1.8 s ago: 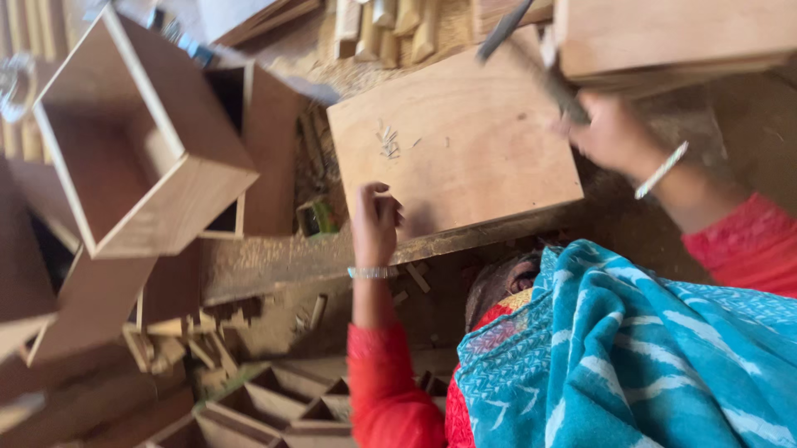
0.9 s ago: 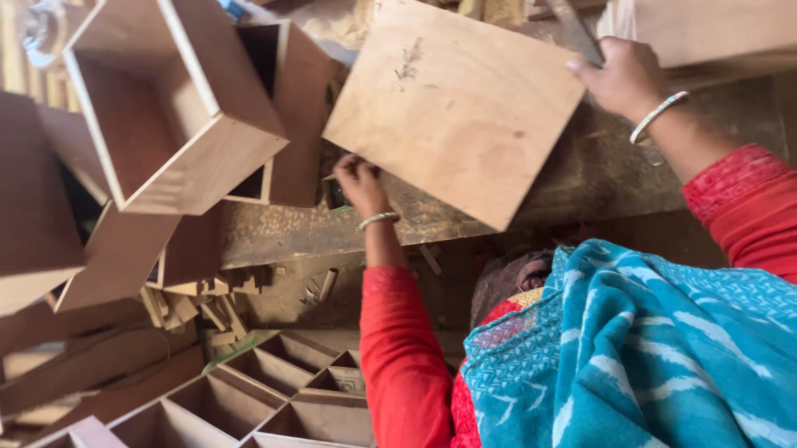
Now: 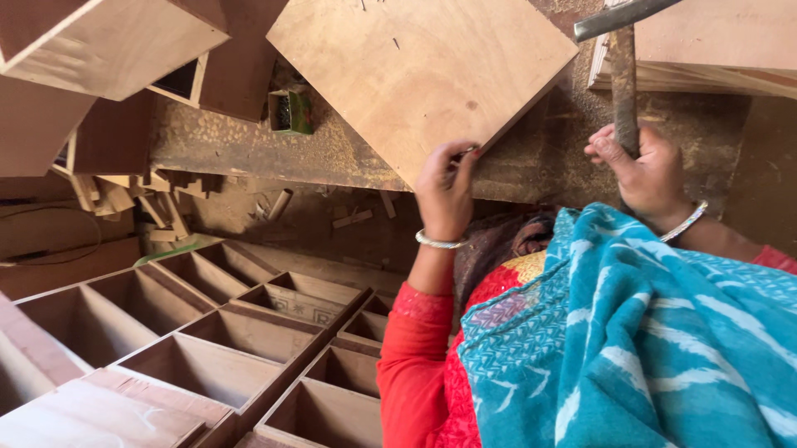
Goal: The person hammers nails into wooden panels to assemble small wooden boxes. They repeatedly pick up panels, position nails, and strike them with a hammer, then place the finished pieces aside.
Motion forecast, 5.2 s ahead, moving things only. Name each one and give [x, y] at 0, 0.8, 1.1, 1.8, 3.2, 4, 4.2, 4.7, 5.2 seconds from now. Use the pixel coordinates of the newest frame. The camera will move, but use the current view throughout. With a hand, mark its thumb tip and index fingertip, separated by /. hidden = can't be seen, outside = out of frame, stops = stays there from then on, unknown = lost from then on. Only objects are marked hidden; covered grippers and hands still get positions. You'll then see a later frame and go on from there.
hammer with wooden handle: [623, 72] [604, 105] [599, 113] [569, 143] [597, 152] [592, 146] [594, 146] [597, 137] [633, 143]
small metal nail: [471, 149] [505, 143] [505, 141] [506, 139] hidden hidden hidden hidden hidden
left hand: [473, 153]/[470, 146] [505, 144]/[503, 139] [503, 144]/[501, 137] [503, 143]/[499, 137] [506, 151]/[489, 121] [502, 153]/[491, 122] stops
right hand: [600, 140]/[598, 139] [607, 155]/[615, 149] [607, 163]/[615, 151] [617, 176]/[629, 154] [642, 170]/[655, 142] [636, 152]/[645, 121] [636, 152]/[649, 121] [655, 155]/[656, 132] [640, 170]/[652, 151]

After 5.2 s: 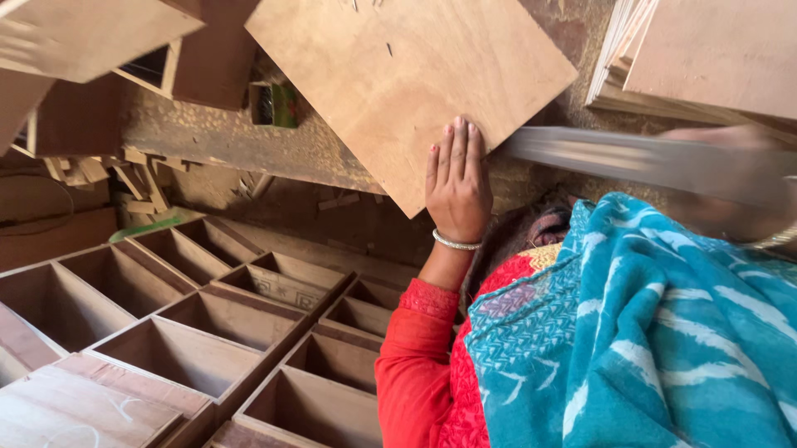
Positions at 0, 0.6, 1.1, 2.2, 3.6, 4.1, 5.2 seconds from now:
hammer with wooden handle: [610, 154] [558, 148] [567, 110] [564, 14] [610, 106] [610, 127] [630, 108]
plywood box with flat top panel: [412, 70] [412, 70] [412, 70] [405, 49] [396, 69] stops
small metal nail: hidden hidden hidden [453, 121] [543, 102] [544, 101] hidden
left hand: [474, 153]/[470, 123] [477, 147]/[472, 117] [477, 136]/[463, 113] [445, 125]/[446, 115] [540, 104]/[536, 96] [543, 108]/[538, 96] [526, 115]/[532, 79]
right hand: [615, 184]/[629, 163] [606, 166]/[626, 144] [624, 150]/[651, 131] [555, 80]/[556, 71] [639, 154]/[649, 133] [652, 167]/[680, 152] [694, 140]/[707, 108]

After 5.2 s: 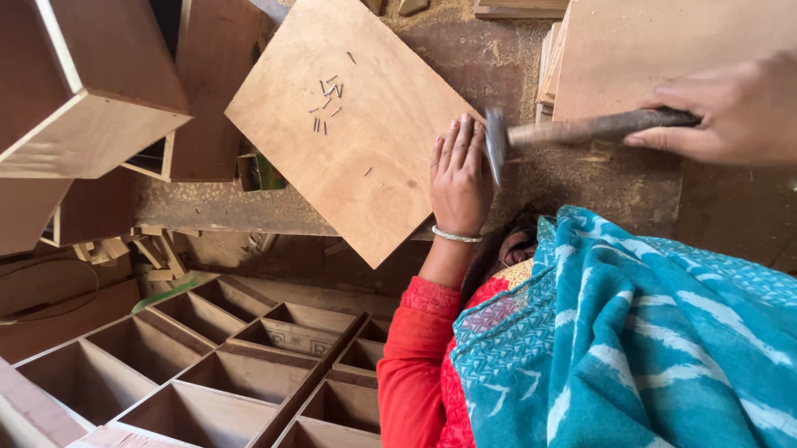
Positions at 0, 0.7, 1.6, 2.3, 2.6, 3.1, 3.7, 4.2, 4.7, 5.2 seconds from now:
hammer with wooden handle: [573, 129] [555, 140] [561, 139] [563, 128] [587, 109] [489, 123] [401, 103] outside [427, 130] [438, 219]
plywood box with flat top panel: [361, 124] [361, 124] [361, 124] [361, 124] [388, 112] [399, 111] [350, 160] [353, 139] [367, 136] [295, 168]
left hand: [481, 150]/[478, 120] [489, 150]/[477, 122] [488, 150]/[479, 117] [414, 194]/[385, 178] [395, 203]/[344, 207] [276, 127]/[249, 127] [271, 249]/[271, 250] [379, 278]/[384, 272] [301, 140]/[293, 135] [311, 247]/[319, 241]
right hand: [635, 151]/[643, 119] [607, 163]/[626, 152] [609, 166]/[635, 152] [613, 162]/[635, 156] [614, 153]/[625, 161] [505, 180]/[509, 144] [411, 148]/[424, 132] [341, 18]/outside [439, 189]/[454, 173] [417, 248]/[430, 234]

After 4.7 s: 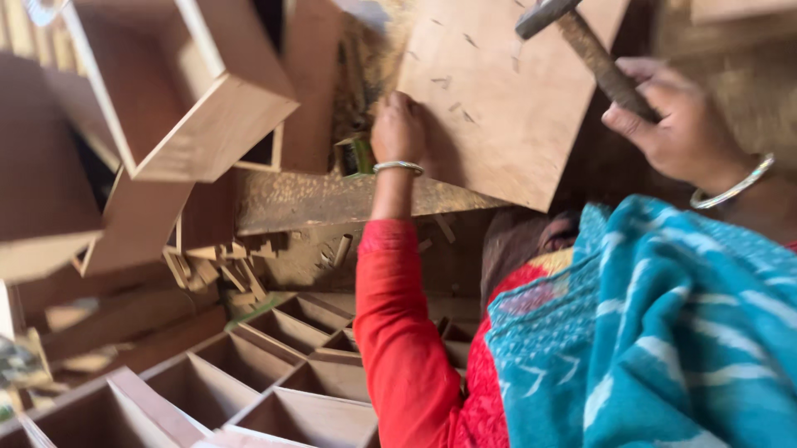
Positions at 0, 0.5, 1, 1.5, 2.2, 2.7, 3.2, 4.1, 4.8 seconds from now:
hammer with wooden handle: [592, 56] [599, 151] [587, 206] [573, 221] [554, 213] [491, 226] [479, 210] [495, 216] [489, 219]
plywood box with flat top panel: [504, 81] [463, 98] stops
small metal nail: hidden hidden [430, 187] [447, 169] [450, 164] [451, 168] [446, 164] hidden hidden
left hand: [415, 104]/[407, 99] [428, 208]/[436, 201] [428, 191]/[428, 187] [444, 173]/[445, 164] [449, 169]/[448, 162] [450, 172]/[450, 164] [449, 173]/[448, 162] [451, 178]/[457, 149] [450, 181]/[457, 152]
right hand: [603, 118]/[617, 102] [570, 186]/[584, 172] [548, 234]/[557, 239] [536, 255]/[550, 246] [518, 260]/[534, 259] [482, 273]/[504, 283] [489, 263]/[514, 260] [499, 266]/[523, 267] [498, 268]/[526, 282]

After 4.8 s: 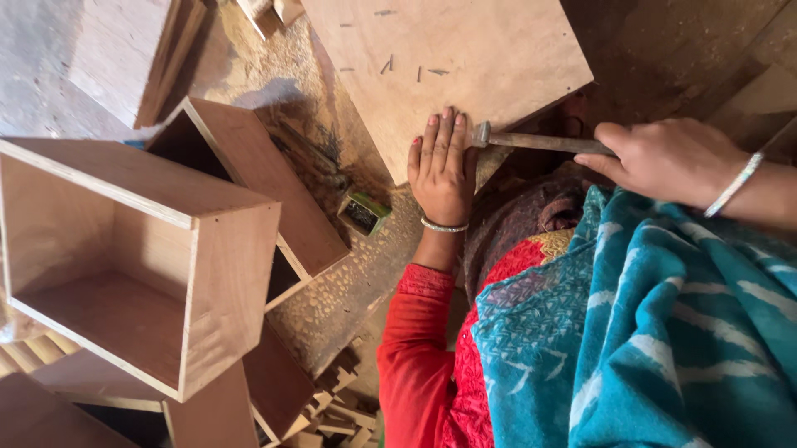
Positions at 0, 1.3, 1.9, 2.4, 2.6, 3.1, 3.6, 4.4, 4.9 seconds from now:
hammer with wooden handle: [538, 142] [565, 105] [570, 82] [556, 95] [542, 90] [514, 94] [522, 117] [461, 159] [428, 183]
plywood box with flat top panel: [438, 50] [438, 50] [438, 50] [429, 81] [420, 90] [328, 128] stops
small metal nail: hidden hidden [357, 150] [382, 175] [371, 178] [335, 173] [354, 173] stops
left hand: [472, 146]/[458, 116] [406, 77]/[389, 74] [357, 158]/[353, 154] [385, 178]/[381, 178] [374, 187]/[371, 187] [333, 179]/[331, 174] [353, 175]/[350, 171] stops
right hand: [593, 171]/[630, 158] [602, 144]/[638, 143] [603, 130]/[642, 133] [586, 133]/[621, 131] [578, 133]/[615, 135] [521, 145]/[545, 164] [515, 153]/[527, 162] [477, 201]/[506, 209] [457, 221]/[487, 223]

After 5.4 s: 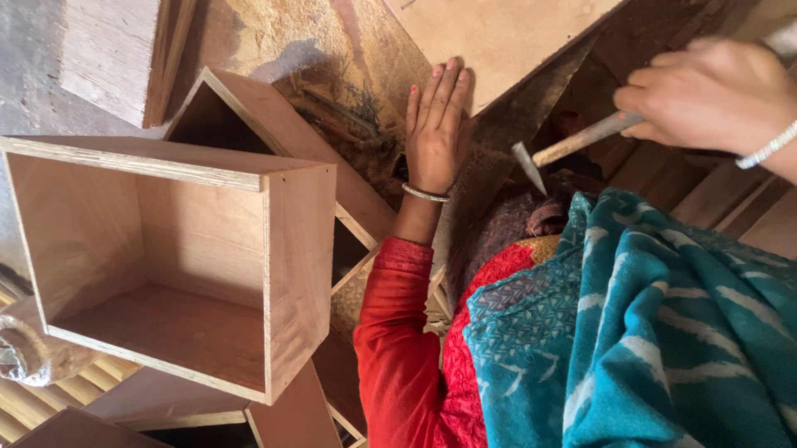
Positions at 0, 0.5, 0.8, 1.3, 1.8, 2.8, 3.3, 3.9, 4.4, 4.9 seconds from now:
hammer with wooden handle: [588, 134] [566, 127] [568, 109] [548, 114] [545, 114] [628, 42] [679, 47] [648, 41] [635, 30] [597, 24]
plywood box with flat top panel: [498, 25] [498, 25] [498, 25] [498, 25] [498, 25] outside outside stops
left hand: [470, 116]/[464, 71] [469, 114]/[464, 71] [468, 117]/[466, 75] [467, 116]/[468, 73] [470, 113]/[465, 71] [536, 41]/outside outside outside outside outside
right hand: [637, 128]/[644, 104] [613, 122]/[630, 90] [622, 137]/[645, 127] [599, 148]/[627, 138] [596, 129]/[621, 112] [648, 96]/[648, 112] [682, 105]/[666, 126] [660, 93]/[655, 115] [649, 82]/[654, 107] [626, 66]/[653, 89]

